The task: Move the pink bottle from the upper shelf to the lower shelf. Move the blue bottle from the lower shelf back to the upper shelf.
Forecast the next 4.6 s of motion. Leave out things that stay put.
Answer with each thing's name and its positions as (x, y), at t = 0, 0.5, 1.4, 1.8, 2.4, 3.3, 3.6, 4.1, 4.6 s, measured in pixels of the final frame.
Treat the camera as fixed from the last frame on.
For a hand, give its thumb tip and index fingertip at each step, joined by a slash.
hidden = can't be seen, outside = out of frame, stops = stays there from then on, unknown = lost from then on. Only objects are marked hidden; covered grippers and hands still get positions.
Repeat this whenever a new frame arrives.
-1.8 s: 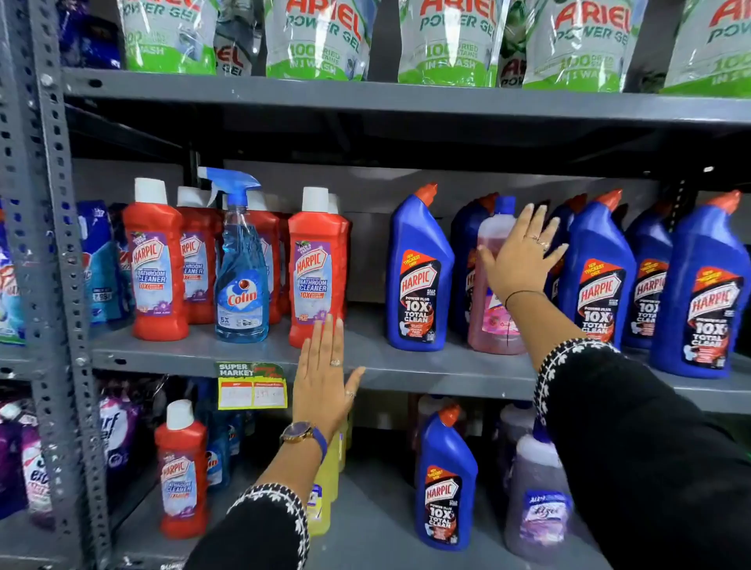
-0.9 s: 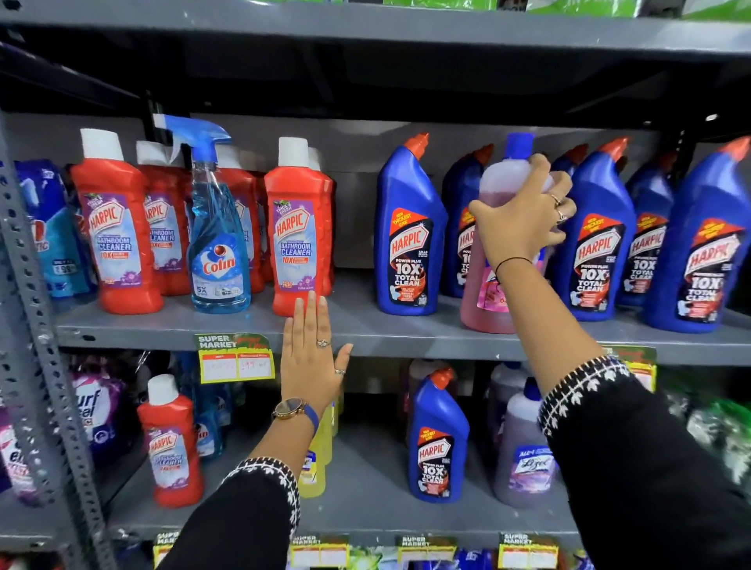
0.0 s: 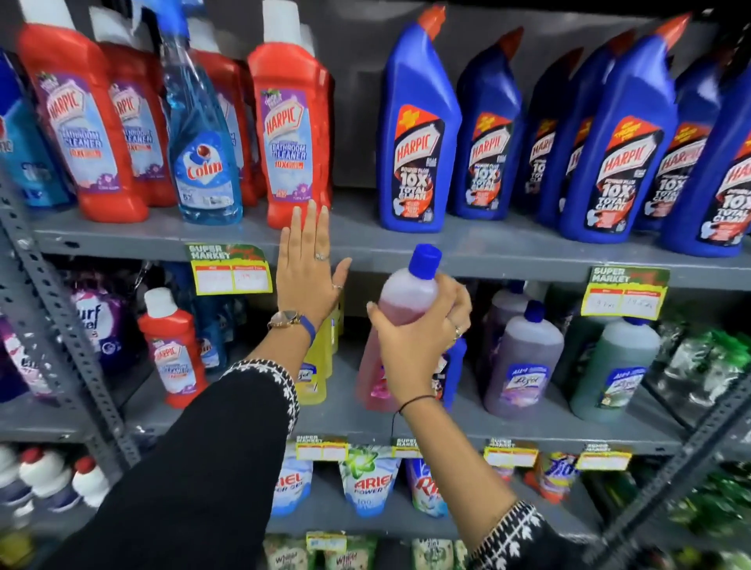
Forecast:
pink Lizol bottle: (398, 335) (362, 344) (369, 348) stops
blue Harpic toilet cleaner bottle: (449, 370) (449, 370) (434, 345) (431, 349) (437, 341) (540, 113) (515, 135) stops
right hand: (367, 303)/(431, 271) (339, 328)/(381, 304) (403, 322)/(442, 308) (410, 324)/(449, 313) (413, 311)/(459, 296) (511, 31)/(578, 9) (485, 70)/(542, 46) (465, 172)/(563, 122) (484, 194)/(565, 163)

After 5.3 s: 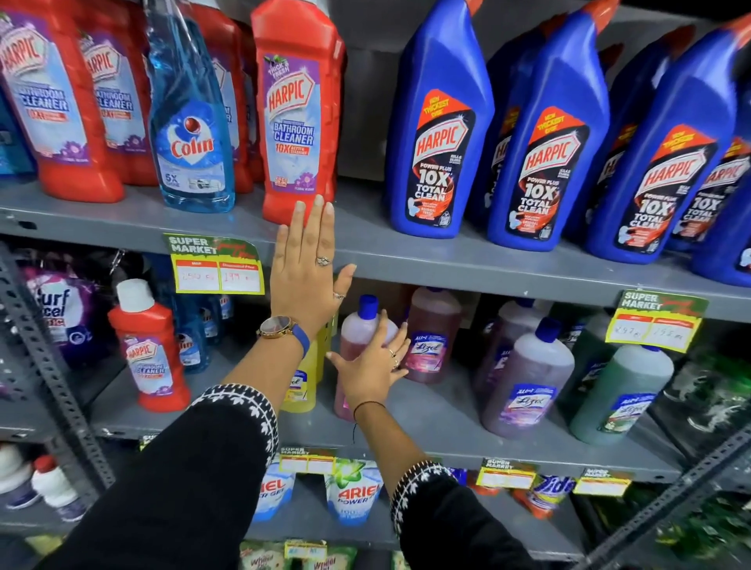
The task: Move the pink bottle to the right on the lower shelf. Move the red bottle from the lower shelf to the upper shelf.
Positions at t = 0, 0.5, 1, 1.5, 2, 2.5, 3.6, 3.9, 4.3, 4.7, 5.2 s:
pink Lizol bottle: (361, 358) (413, 354) (434, 362) (430, 369) stops
red Harpic bathroom cleaner bottle: (149, 349) (149, 349) (149, 349) (149, 349) (149, 349) (149, 349) (53, 317) outside outside (20, 66) (8, 62)
left hand: (347, 250)/(324, 200) (349, 249)/(323, 200) (347, 249)/(320, 200) (347, 256)/(320, 201) (89, 190)/(34, 115) outside outside outside outside outside outside
right hand: (327, 351)/(384, 311) (391, 342)/(436, 313) (411, 349)/(455, 321) (413, 364)/(459, 323) (231, 329)/(287, 293) (118, 349)/(188, 312) (40, 348)/(67, 316) outside outside/(15, 75) (16, 88)/(69, 90) (23, 68)/(87, 62)

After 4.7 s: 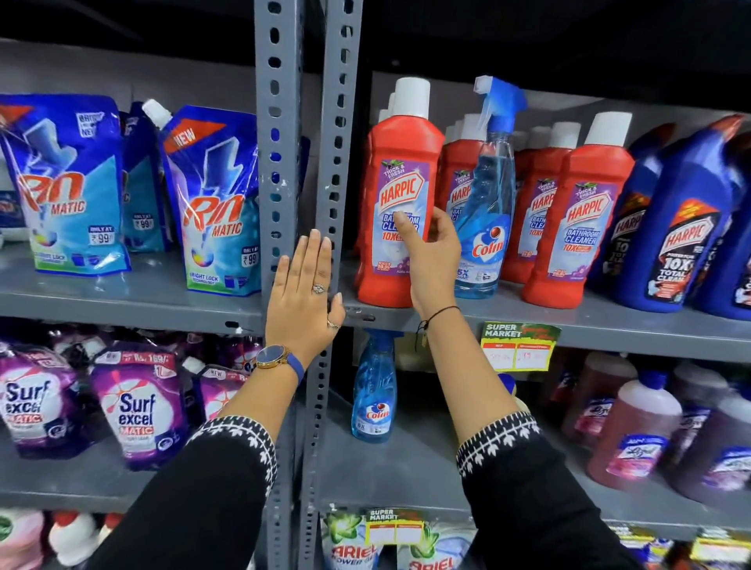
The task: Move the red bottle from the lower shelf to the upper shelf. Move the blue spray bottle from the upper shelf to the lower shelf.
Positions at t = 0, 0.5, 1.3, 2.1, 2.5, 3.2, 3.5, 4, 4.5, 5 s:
blue Colin spray bottle: (485, 202) (485, 202) (489, 200) (440, 314) (391, 421) (372, 391) (371, 396) (369, 398) (372, 413) (372, 413)
right hand: (395, 216)/(411, 212) (414, 203)/(442, 194) (447, 223)/(520, 196) (388, 354)/(463, 307) (349, 441)/(404, 409) (347, 416)/(401, 410) (352, 432)/(404, 413) (346, 428)/(401, 414) (374, 428)/(413, 401) (374, 247)/(426, 218)

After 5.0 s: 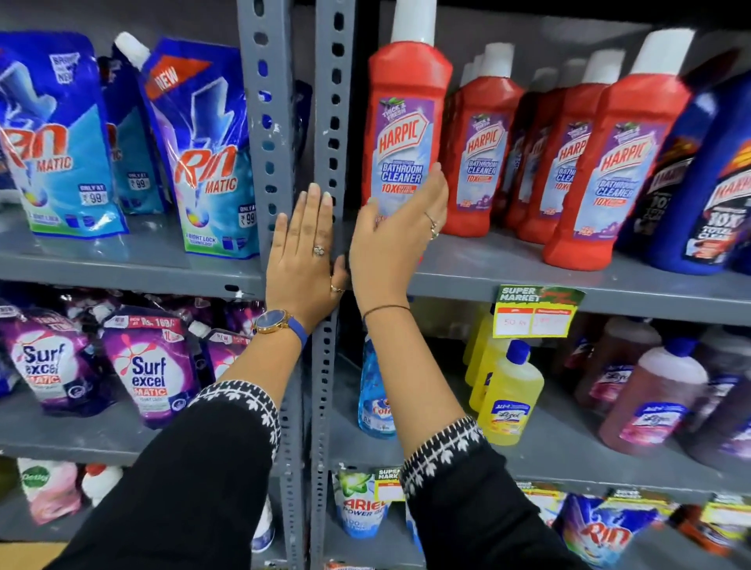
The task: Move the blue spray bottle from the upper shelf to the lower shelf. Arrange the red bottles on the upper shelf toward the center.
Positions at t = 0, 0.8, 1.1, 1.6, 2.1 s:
red Harpic bathroom cleaner bottle: (401, 141) (460, 111) (498, 131) (487, 157) (487, 156)
right hand: (379, 203)/(438, 170) (392, 191)/(490, 151) (432, 189)/(528, 158) (445, 209)/(525, 173) (448, 209)/(524, 173)

